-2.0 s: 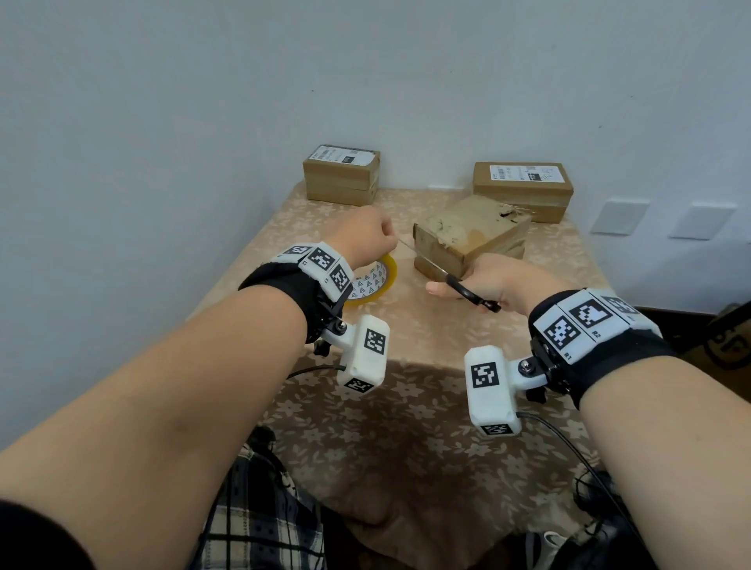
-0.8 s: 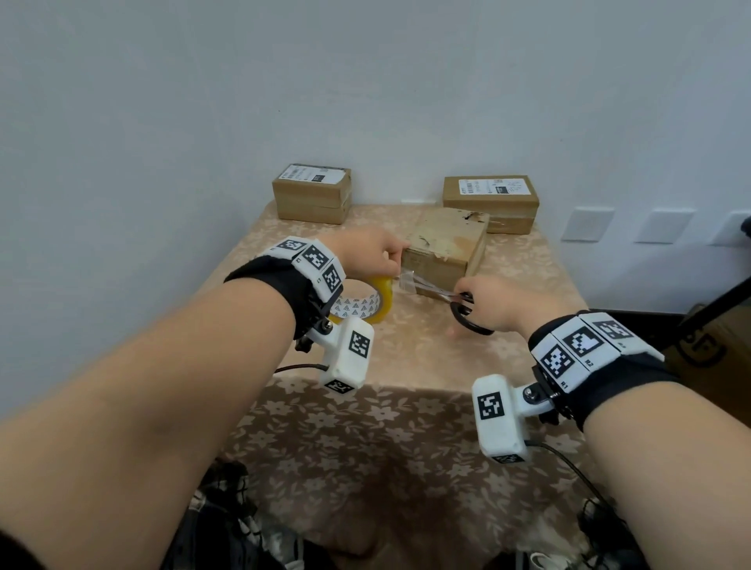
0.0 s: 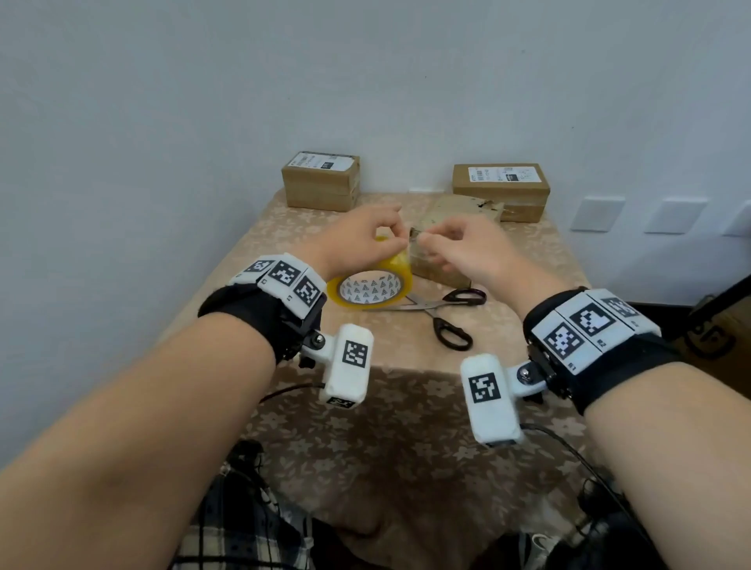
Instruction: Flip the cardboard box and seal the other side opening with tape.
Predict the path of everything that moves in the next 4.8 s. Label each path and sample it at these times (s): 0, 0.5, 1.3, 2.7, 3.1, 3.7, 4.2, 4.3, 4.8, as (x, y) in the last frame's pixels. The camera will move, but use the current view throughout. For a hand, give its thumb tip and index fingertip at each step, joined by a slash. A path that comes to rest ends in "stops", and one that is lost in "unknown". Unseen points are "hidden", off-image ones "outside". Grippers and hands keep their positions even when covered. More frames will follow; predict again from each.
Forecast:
yellow tape roll: (370, 280) (367, 270) (367, 278) (364, 281) (365, 283) (364, 284) (364, 284) (364, 283) (320, 257)
left hand: (405, 239)/(405, 244) (392, 232)/(382, 243) (388, 232)/(386, 232) (392, 236)/(387, 238) (393, 239)/(389, 241) (388, 236)/(384, 239) (391, 236)/(386, 239) (391, 236)/(386, 238) (355, 226)/(348, 225)
right hand: (415, 237)/(416, 237) (407, 231)/(415, 221) (403, 237)/(397, 229) (391, 239)/(388, 239) (409, 231)/(408, 242) (410, 242)/(401, 247) (393, 246)/(393, 250) (392, 247)/(392, 253) (430, 214)/(429, 236)

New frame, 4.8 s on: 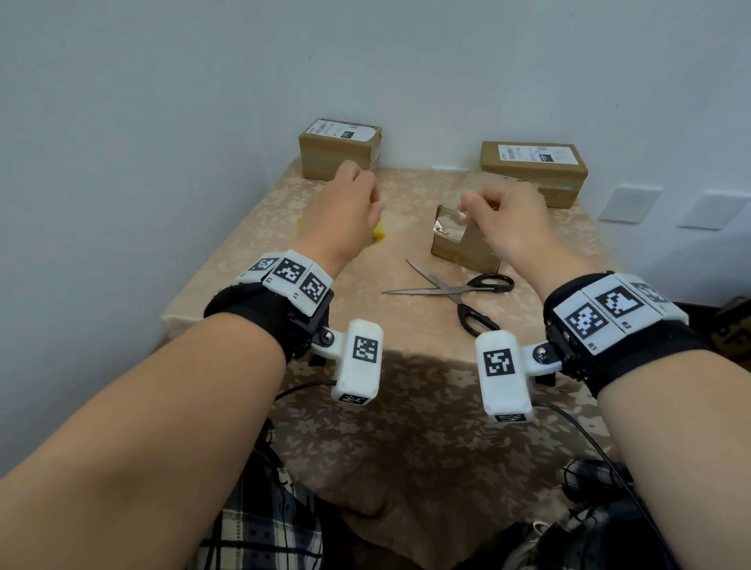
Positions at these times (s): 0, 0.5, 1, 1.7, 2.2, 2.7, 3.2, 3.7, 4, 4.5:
yellow tape roll: (343, 230) (331, 242) stops
black-handled scissors: (452, 291) (452, 291) (452, 291) (452, 291) (452, 291) (452, 291) (452, 291) (450, 293) (488, 283) (542, 290)
worn unlabeled cardboard box: (479, 226) (481, 220) (483, 222) (482, 222) (483, 220) (460, 214) (463, 220) (421, 198) (437, 206) (475, 236)
left hand: (381, 199)/(373, 198) (378, 248)/(369, 219) (471, 202)/(462, 221) (458, 239)/(470, 197) (472, 248)/(469, 206) (436, 208)/(453, 197) (433, 172)/(396, 182) (408, 187)/(371, 188) (405, 192)/(383, 198) (474, 229)/(456, 259)
right hand: (465, 190)/(461, 215) (474, 247)/(475, 196) (479, 246)/(474, 197) (477, 246)/(476, 199) (481, 235)/(479, 202) (453, 228)/(482, 202) (508, 236)/(499, 202) (445, 289)/(467, 277) (486, 283)/(500, 281) (487, 224)/(503, 196)

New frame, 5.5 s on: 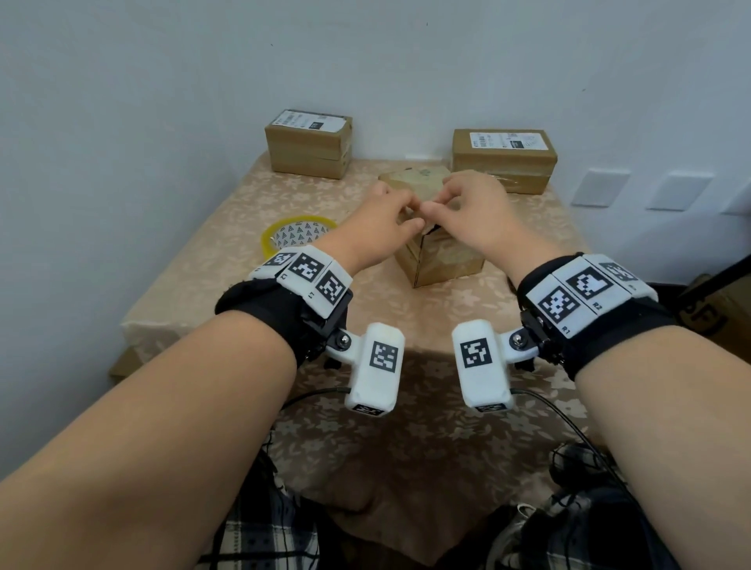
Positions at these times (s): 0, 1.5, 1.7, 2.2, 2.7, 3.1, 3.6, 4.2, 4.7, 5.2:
left hand: (421, 218)/(421, 209) (428, 214)/(419, 208) (421, 210)/(417, 206) (410, 213)/(416, 210) (424, 210)/(430, 206) (427, 214)/(429, 220) (423, 197)/(434, 203) (397, 197)/(414, 198) (421, 198)/(431, 200) (426, 204)/(412, 204)
right hand: (420, 201)/(433, 212) (442, 208)/(444, 209) (439, 209)/(439, 209) (425, 213)/(416, 211) (439, 208)/(437, 196) (444, 213)/(443, 194) (435, 206)/(431, 207) (431, 191)/(429, 193) (438, 198)/(430, 202) (433, 210)/(423, 198)

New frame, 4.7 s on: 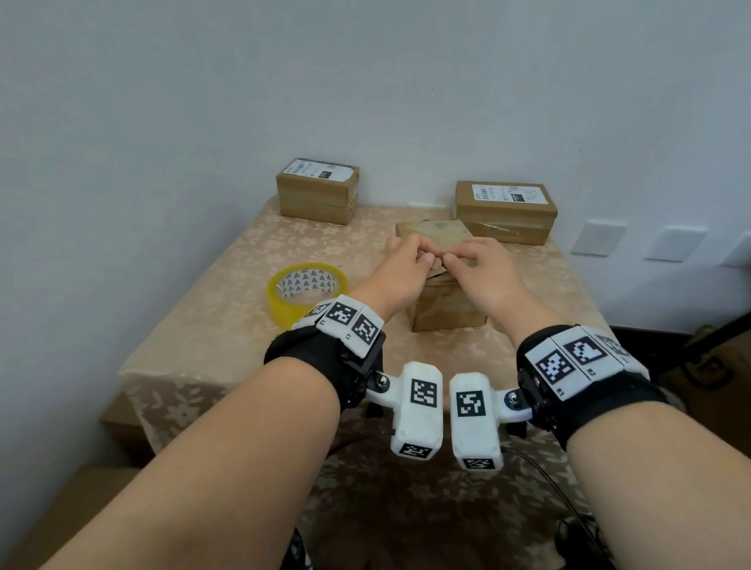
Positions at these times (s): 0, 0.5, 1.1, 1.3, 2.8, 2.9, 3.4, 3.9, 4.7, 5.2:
yellow tape roll: (306, 291) (306, 291) (306, 291) (319, 292) (377, 288) (379, 298) (382, 294) (381, 298) (365, 305) (361, 313)
left hand: (427, 251)/(437, 252) (432, 257)/(418, 257) (352, 284)/(310, 259) (344, 281)/(326, 293) (393, 233)/(374, 262) (395, 238)/(378, 267) (415, 253)/(397, 272) (423, 254)/(399, 265) (397, 284)/(395, 260) (400, 302)/(397, 265)
right hand: (444, 251)/(435, 254) (438, 263)/(429, 250) (420, 265)/(429, 226) (429, 257)/(426, 217) (450, 235)/(449, 243) (450, 241)/(450, 249) (456, 253)/(457, 255) (448, 286)/(452, 251) (422, 258)/(421, 238) (411, 270)/(427, 235)

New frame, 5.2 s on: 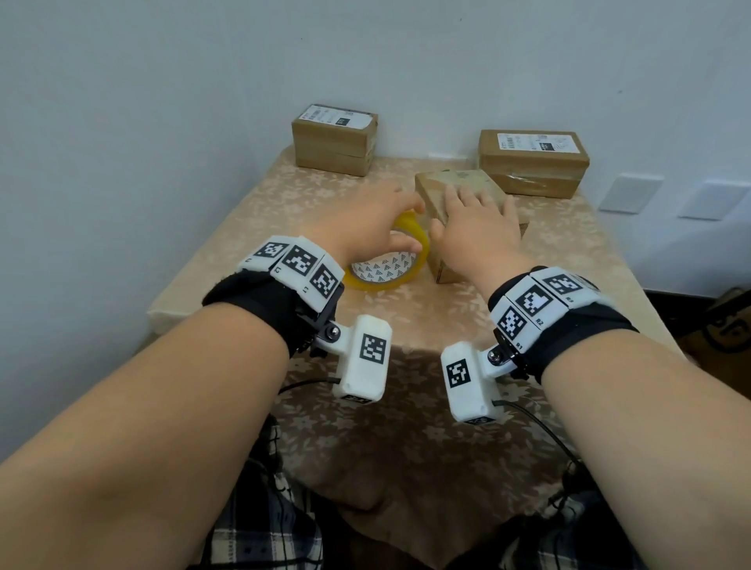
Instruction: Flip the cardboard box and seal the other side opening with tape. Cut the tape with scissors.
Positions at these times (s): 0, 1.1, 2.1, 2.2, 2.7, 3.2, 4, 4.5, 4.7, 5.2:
yellow tape roll: (385, 254) (396, 254) (413, 247) (408, 247) (398, 246) (399, 249) (409, 236) stops
black-handled scissors: (542, 266) (542, 266) (486, 176) (469, 172) (499, 250) (484, 276) (465, 255) (462, 257) (464, 257) (475, 259)
worn unlabeled cardboard box: (467, 226) (481, 211) stops
left hand: (422, 248)/(419, 212) (438, 208)/(416, 212) (449, 222)/(451, 203) (447, 222)/(444, 201) (428, 221)/(432, 209) (427, 219)/(434, 210) (434, 209)/(420, 224) (424, 216)/(415, 226) (432, 208)/(412, 209) (437, 222)/(417, 216)
right hand: (433, 218)/(451, 181) (527, 185)/(522, 173) (483, 204)/(495, 181) (471, 198)/(478, 184) (483, 218)/(483, 273) (453, 252)/(476, 299) (440, 237)/(448, 278) (439, 240)/(451, 277) (439, 245)/(454, 278) (448, 250)/(463, 282)

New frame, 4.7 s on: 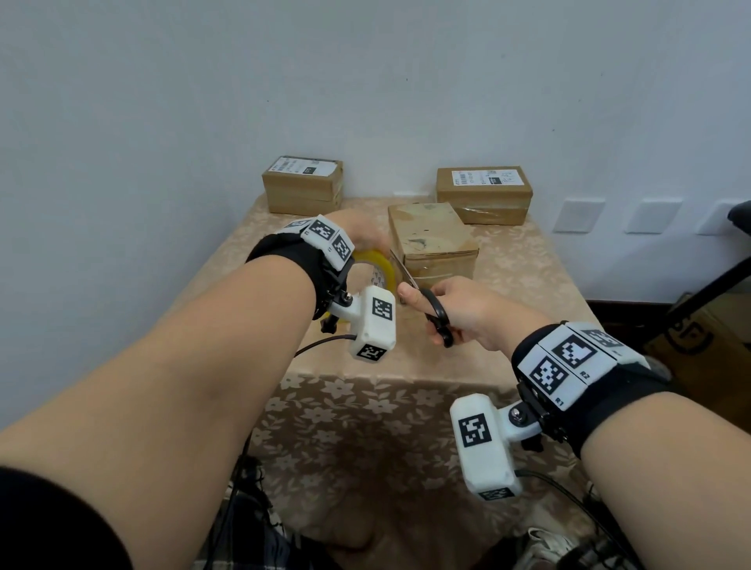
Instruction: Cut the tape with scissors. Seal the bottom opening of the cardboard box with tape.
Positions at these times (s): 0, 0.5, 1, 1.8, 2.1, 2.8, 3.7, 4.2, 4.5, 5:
yellow tape roll: (367, 275) (370, 278) (354, 286) (343, 280) (345, 281) (347, 281) (371, 279) (389, 258) (381, 233) (359, 249)
black-handled scissors: (419, 289) (430, 290) (428, 313) (392, 311) stops
worn unlabeled cardboard box: (432, 244) (433, 245) (432, 248) (425, 246) (426, 245) (432, 248) (450, 248) (446, 255) stops
left hand: (389, 247)/(373, 248) (395, 259)/(378, 254) (384, 252)/(380, 255) (347, 229)/(351, 235) (350, 229)/(353, 235) (355, 229)/(360, 237) (383, 227)/(384, 235) (401, 208)/(383, 181) (401, 225)/(381, 199) (392, 233)/(382, 205)
right hand: (393, 281)/(413, 309) (403, 285)/(420, 311) (400, 323)/(440, 335) (408, 258)/(417, 225) (406, 240)/(424, 220) (436, 230)/(445, 234) (407, 244)/(454, 239) (407, 211)/(411, 227) (407, 202)/(409, 218) (422, 191)/(424, 202)

